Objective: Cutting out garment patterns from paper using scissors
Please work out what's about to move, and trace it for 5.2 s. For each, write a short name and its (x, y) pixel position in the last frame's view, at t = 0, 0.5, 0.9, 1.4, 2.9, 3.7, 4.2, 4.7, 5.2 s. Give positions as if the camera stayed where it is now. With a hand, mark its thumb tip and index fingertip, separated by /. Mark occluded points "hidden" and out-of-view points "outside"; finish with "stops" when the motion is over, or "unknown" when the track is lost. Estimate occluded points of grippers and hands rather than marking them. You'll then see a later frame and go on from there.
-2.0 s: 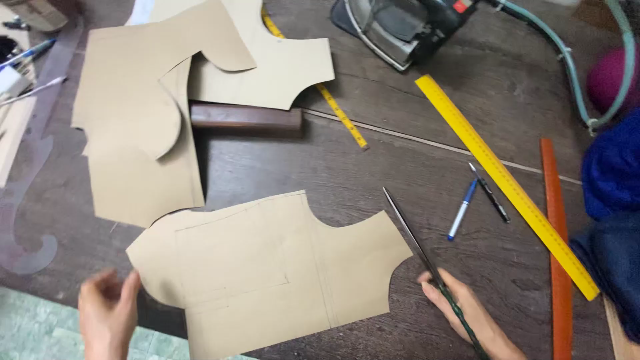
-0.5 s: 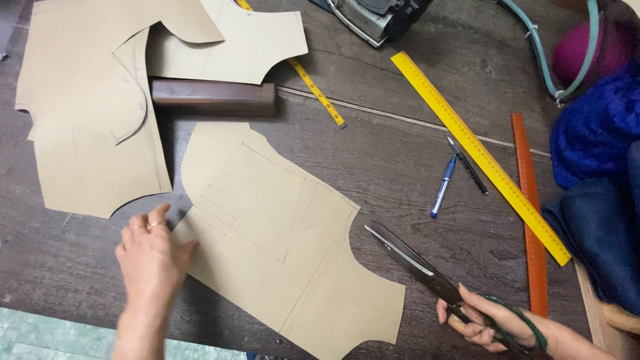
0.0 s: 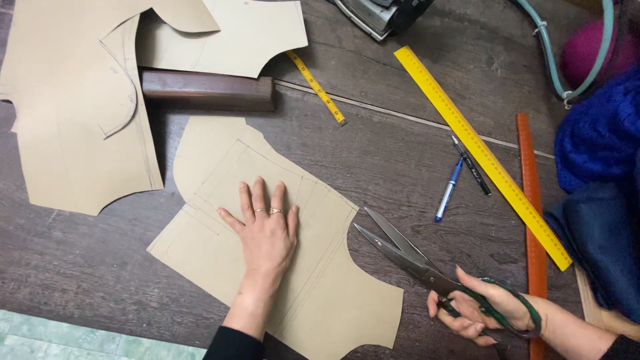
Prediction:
large tailor scissors with green handles: (438, 281) (440, 280) (442, 274) (447, 266) (448, 264) (428, 259) (417, 251) (414, 247) (413, 246)
left hand: (296, 211)/(280, 185) (294, 209)/(278, 185) (294, 208)/(279, 183) (335, 211)/(342, 188) (325, 206)/(343, 181) (329, 219)/(323, 172) (303, 200)/(296, 173) stops
right hand: (457, 270)/(433, 314) (455, 275)/(435, 313) (458, 263)/(443, 309) (462, 272)/(444, 293) (462, 275)/(441, 289) (436, 271)/(423, 283) (422, 254)/(411, 273) (420, 249)/(415, 273) (413, 256)/(423, 269)

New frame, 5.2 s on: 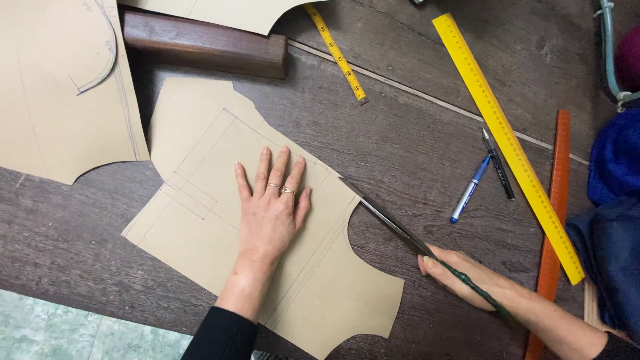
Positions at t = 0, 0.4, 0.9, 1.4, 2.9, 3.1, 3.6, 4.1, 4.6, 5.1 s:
large tailor scissors with green handles: (423, 250) (422, 249) (423, 250) (416, 243) (411, 239) (411, 238) (410, 239) (398, 232) (395, 230) (407, 216)
left hand: (308, 189)/(301, 159) (309, 190)/(302, 160) (309, 190)/(302, 160) (309, 190)/(302, 160) (300, 185)/(296, 174) stops
right hand: (422, 262)/(430, 275) (420, 261)/(416, 273) (418, 259)/(430, 276) (412, 253)/(408, 263) (405, 247)/(417, 264) (405, 247)/(416, 263) (405, 247)/(418, 264) (390, 240)/(391, 256) (387, 238)/(401, 257) (409, 229)/(424, 247)

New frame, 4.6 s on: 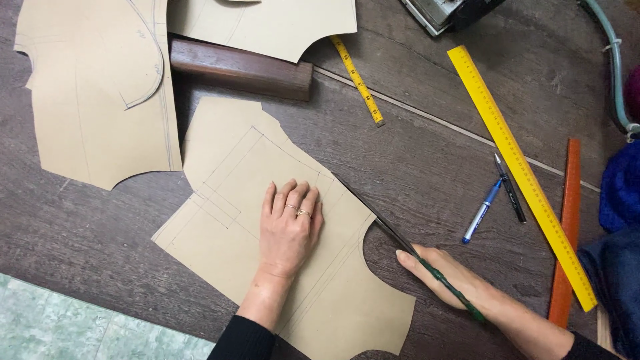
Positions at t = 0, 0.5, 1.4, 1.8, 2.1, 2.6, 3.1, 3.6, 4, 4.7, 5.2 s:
large tailor scissors with green handles: (408, 248) (420, 235) (410, 208) (415, 205) (417, 206) (415, 206) (416, 207) (418, 206) (418, 205) (397, 215) (392, 215)
right hand: (400, 255)/(413, 275) (422, 247)/(436, 266) (409, 224)/(424, 231) (416, 222)/(415, 215) (419, 223)/(427, 226) (416, 220)/(435, 226) (416, 222)/(434, 229) (418, 221)/(436, 226) (421, 223)/(436, 229) (398, 228)/(426, 237) (395, 227)/(418, 240)

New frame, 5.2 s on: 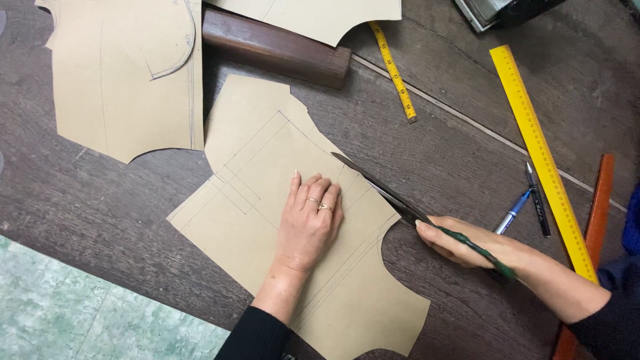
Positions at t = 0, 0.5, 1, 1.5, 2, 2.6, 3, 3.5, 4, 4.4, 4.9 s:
large tailor scissors with green handles: (416, 216) (413, 216) (412, 215) (412, 215) (405, 208) (481, 287) (479, 292) (467, 245) (462, 243) (465, 245) (474, 247)
tan paper bodice pattern with pencilled rectangles: (304, 220) (304, 220) (304, 220) (304, 220) (304, 220) (304, 220) (304, 220) (300, 229) (282, 223) (277, 215) (270, 216)
left hand: (338, 193)/(338, 187) (338, 197)/(338, 187) (339, 196)/(338, 186) (339, 196)/(338, 186) (338, 195)/(337, 186) (351, 207)/(347, 177) (340, 293)/(343, 240) (267, 289)/(244, 237) (202, 259)/(175, 224) (203, 274)/(192, 251) (189, 284)/(180, 255)
right hand: (419, 228)/(441, 244) (414, 226)/(432, 245) (410, 223)/(428, 247) (415, 222)/(427, 246) (404, 218)/(417, 237) (469, 296)/(486, 305) (462, 304)/(480, 309) (458, 277)/(481, 251) (452, 272)/(479, 250) (452, 272)/(480, 251) (356, 244)/(361, 225)

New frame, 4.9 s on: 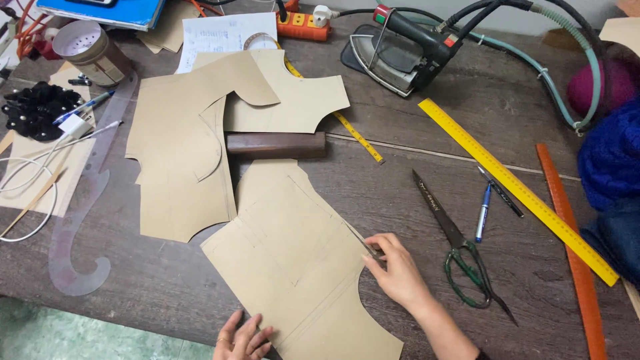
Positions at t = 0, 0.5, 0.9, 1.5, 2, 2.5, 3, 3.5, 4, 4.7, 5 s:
tan paper bodice pattern with pencilled rectangles: (298, 261) (299, 263) (306, 258) (322, 218) (342, 203) (331, 223) (334, 220) (340, 236) (346, 224) stops
left hand: (247, 333)/(236, 313) (243, 319)/(231, 306) (290, 318)/(288, 309) (282, 232)/(273, 203) (272, 224)/(262, 183) (295, 248)/(270, 222) (289, 251)/(285, 231) (295, 279)/(277, 250) (313, 239)/(277, 201) (311, 248)/(299, 215) (310, 248)/(297, 216)
right hand: (363, 257)/(363, 243) (355, 266)/(356, 259) (374, 259)/(369, 259) (410, 226)/(419, 194) (431, 231)/(440, 205) (383, 237)/(381, 218) (396, 218)/(399, 194) (389, 248)/(392, 225) (402, 231)/(405, 200) (399, 232)/(400, 200) (399, 231)/(399, 200)

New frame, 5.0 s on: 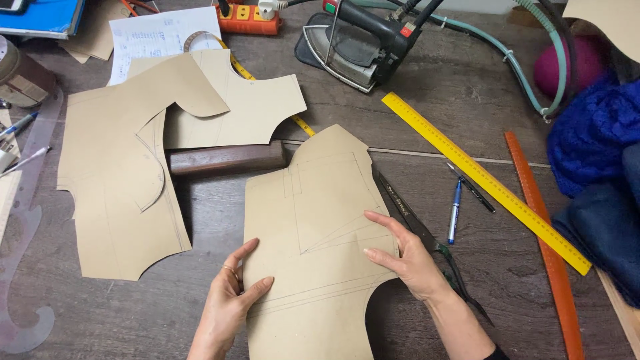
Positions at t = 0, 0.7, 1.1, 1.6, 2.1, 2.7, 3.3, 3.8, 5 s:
left hand: (270, 280)/(256, 241) (267, 278)/(255, 236) (354, 275)/(343, 205) (360, 282)/(342, 207) (351, 281)/(334, 224) (335, 277)/(325, 224) (355, 279)/(344, 242) (351, 268)/(342, 239) (346, 260)/(337, 232)
right hand: (366, 252)/(365, 215) (366, 245)/(366, 213) (367, 246)/(368, 212) (414, 225)/(357, 219) (360, 259)/(353, 246) (351, 249)/(346, 230) (379, 264)/(387, 251) (368, 259)/(365, 238) (361, 253)/(357, 240)

